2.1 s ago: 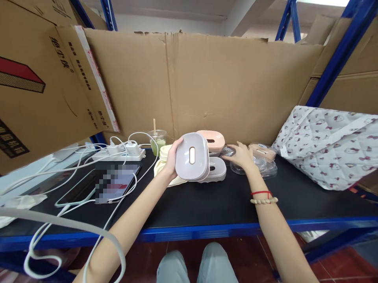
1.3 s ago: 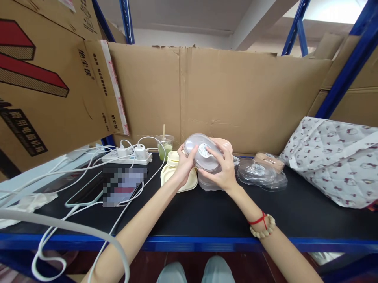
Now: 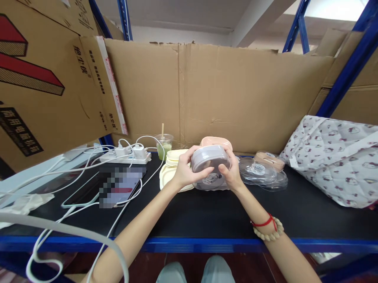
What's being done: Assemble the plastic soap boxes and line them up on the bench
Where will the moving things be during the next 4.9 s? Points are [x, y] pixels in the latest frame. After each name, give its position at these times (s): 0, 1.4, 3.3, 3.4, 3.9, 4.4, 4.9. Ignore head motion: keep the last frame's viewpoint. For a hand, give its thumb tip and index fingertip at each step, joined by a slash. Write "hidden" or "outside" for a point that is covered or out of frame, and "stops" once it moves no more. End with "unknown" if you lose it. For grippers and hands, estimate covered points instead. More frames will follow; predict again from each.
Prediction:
gray soap box with cream base: [210, 160] [200, 156] [272, 154] [273, 155] stops
clear plastic lid with sticker: [210, 155] [201, 153] [273, 150] [274, 151] stops
pink slotted soap box body: [216, 142] [216, 142] [216, 142] [216, 142] [216, 142] [216, 142] [222, 148]
left hand: [214, 169]/[206, 152] [179, 136]/[196, 139] [189, 145]/[192, 144] [189, 146]/[192, 144] [197, 149]/[194, 146] [206, 166]/[209, 160] [213, 169]/[214, 169]
right hand: [216, 166]/[213, 149] [195, 173]/[202, 147] [275, 154]/[282, 150] [272, 156]/[283, 149] [279, 157]/[284, 151] [229, 161]/[224, 151] [229, 158]/[221, 155]

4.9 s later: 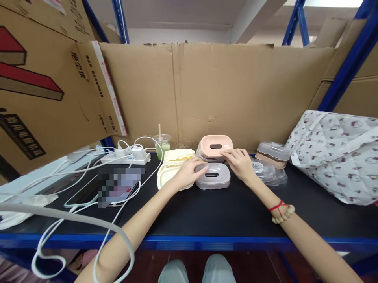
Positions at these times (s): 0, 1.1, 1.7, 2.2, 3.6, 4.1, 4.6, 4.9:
pink slotted soap box body: [216, 146] [167, 136] [153, 133] [199, 156] [198, 161] [203, 165] [202, 163] [197, 160]
cream soap box tray: [172, 177] [176, 182] [202, 156] [217, 151] [199, 140] [203, 165] [200, 163] [195, 159]
left hand: [208, 168]/[210, 168] [158, 132]/[168, 132] [153, 129]/[164, 133] [192, 148]/[200, 148] [197, 147]/[195, 147] [204, 153]/[202, 150] [200, 150]/[196, 156] [188, 143]/[192, 147]
right hand: [226, 156]/[218, 153] [184, 189]/[178, 191] [207, 163]/[203, 159] [207, 167]/[210, 179] [204, 161]/[209, 143] [209, 155]/[206, 148] [217, 150]/[215, 143] [231, 154]/[236, 147]

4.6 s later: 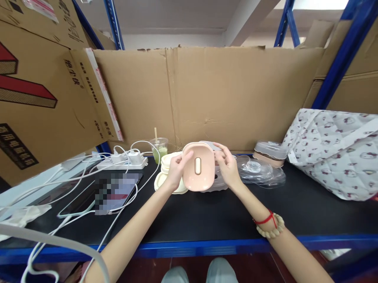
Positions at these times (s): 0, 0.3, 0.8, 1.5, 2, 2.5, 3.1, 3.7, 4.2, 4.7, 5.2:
pink slotted soap box body: [198, 166] [193, 163] [190, 162] [197, 157] [197, 158] [197, 155] [198, 154] [199, 153] [284, 122] [279, 141] [278, 141]
cream soap box tray: [198, 166] [193, 162] [191, 160] hidden hidden hidden hidden hidden hidden hidden hidden
clear plastic lid with sticker: [253, 167] [253, 167] [245, 163] [200, 151] [198, 152] [197, 149] [196, 150] [198, 150] [287, 117] [280, 135] [279, 136]
left hand: [196, 152]/[193, 159] [185, 146]/[188, 150] [179, 149]/[185, 150] [199, 152]/[188, 148] [200, 155]/[187, 149] [196, 156]/[183, 144] [196, 154]/[188, 143] [195, 152]/[189, 141] [189, 149]/[184, 141] [193, 153]/[188, 144] [193, 155]/[190, 147]
right hand: [214, 152]/[211, 145] [229, 155]/[233, 147] [233, 168]/[232, 155] [202, 162]/[206, 149] [199, 166]/[204, 149] [207, 159]/[215, 141] [202, 165]/[214, 139] [207, 158]/[212, 142] [291, 122]/[299, 124] [283, 136]/[290, 137] [276, 145]/[285, 142]

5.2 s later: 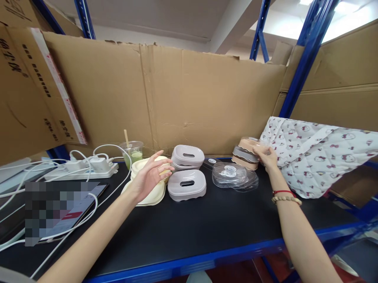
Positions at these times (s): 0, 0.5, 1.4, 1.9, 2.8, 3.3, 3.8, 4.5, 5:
cream soap box tray: [146, 165] [146, 165] [159, 163] [158, 163] [168, 150] [178, 160] [160, 151] [180, 174] [183, 163]
gray slotted soap box body: [187, 183] [187, 183] [185, 184] [188, 182] [189, 180] [198, 160] [196, 148] [182, 158] [183, 164]
left hand: [165, 161]/[164, 152] [164, 161]/[163, 152] [163, 174]/[153, 160] [160, 172]/[150, 161] [169, 164]/[150, 141] [180, 180]/[166, 149] [153, 148]/[159, 148] [181, 182]/[164, 148] [178, 181]/[158, 147]

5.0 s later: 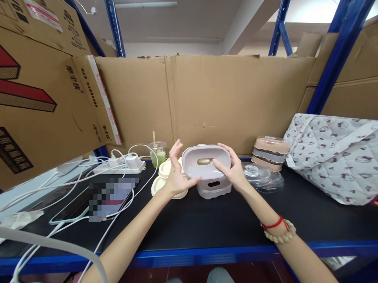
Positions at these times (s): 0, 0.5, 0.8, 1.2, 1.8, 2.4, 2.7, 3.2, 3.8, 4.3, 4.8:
cream soap box tray: [204, 162] [205, 161] [206, 162] [200, 161] [199, 167] [197, 167] [196, 167] [196, 167] [203, 168] [206, 169] [205, 167]
gray slotted soap box body: [205, 162] [205, 161] [206, 162] [200, 161] [201, 168] [198, 170] [198, 170] [197, 169] [204, 171] [207, 171] [207, 168]
left hand: [204, 177]/[185, 146] [196, 157]/[191, 151] [197, 159]/[191, 151] [196, 159]/[193, 161] [189, 152]/[195, 155] [187, 153]/[194, 153] [188, 153]/[194, 152] [187, 153]/[194, 152] [193, 160]/[198, 156] [199, 162]/[198, 154] [200, 160]/[193, 149]
right hand: [213, 160]/[215, 146] [216, 157]/[215, 147] [220, 153]/[215, 149] [221, 154]/[221, 147] [238, 168]/[241, 157] [256, 162]/[262, 160] [250, 161]/[263, 160] [259, 165]/[264, 164] [270, 159]/[269, 159] [268, 165]/[262, 159] [258, 145]/[252, 139]

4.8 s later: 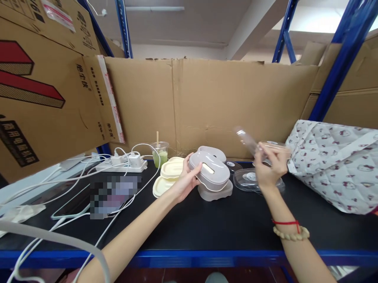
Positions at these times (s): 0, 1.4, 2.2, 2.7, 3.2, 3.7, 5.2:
gray slotted soap box body: [209, 170] [207, 171] [207, 171] [207, 171] [208, 172] [209, 173] [257, 167]
clear plastic lid with sticker: [251, 144] [209, 170] [210, 173] [210, 173] [210, 174] [211, 177] [262, 164]
left hand: [203, 161]/[196, 150] [203, 166]/[194, 151] [203, 167]/[195, 148] [204, 164]/[199, 156] [205, 164]/[199, 159] [202, 159]/[199, 156] [205, 166]/[202, 167]
right hand: [261, 149]/[255, 143] [212, 177]/[217, 153] [212, 173]/[212, 153] [212, 173]/[212, 153] [212, 172]/[212, 154] [216, 175]/[215, 153] [263, 161]/[273, 167]

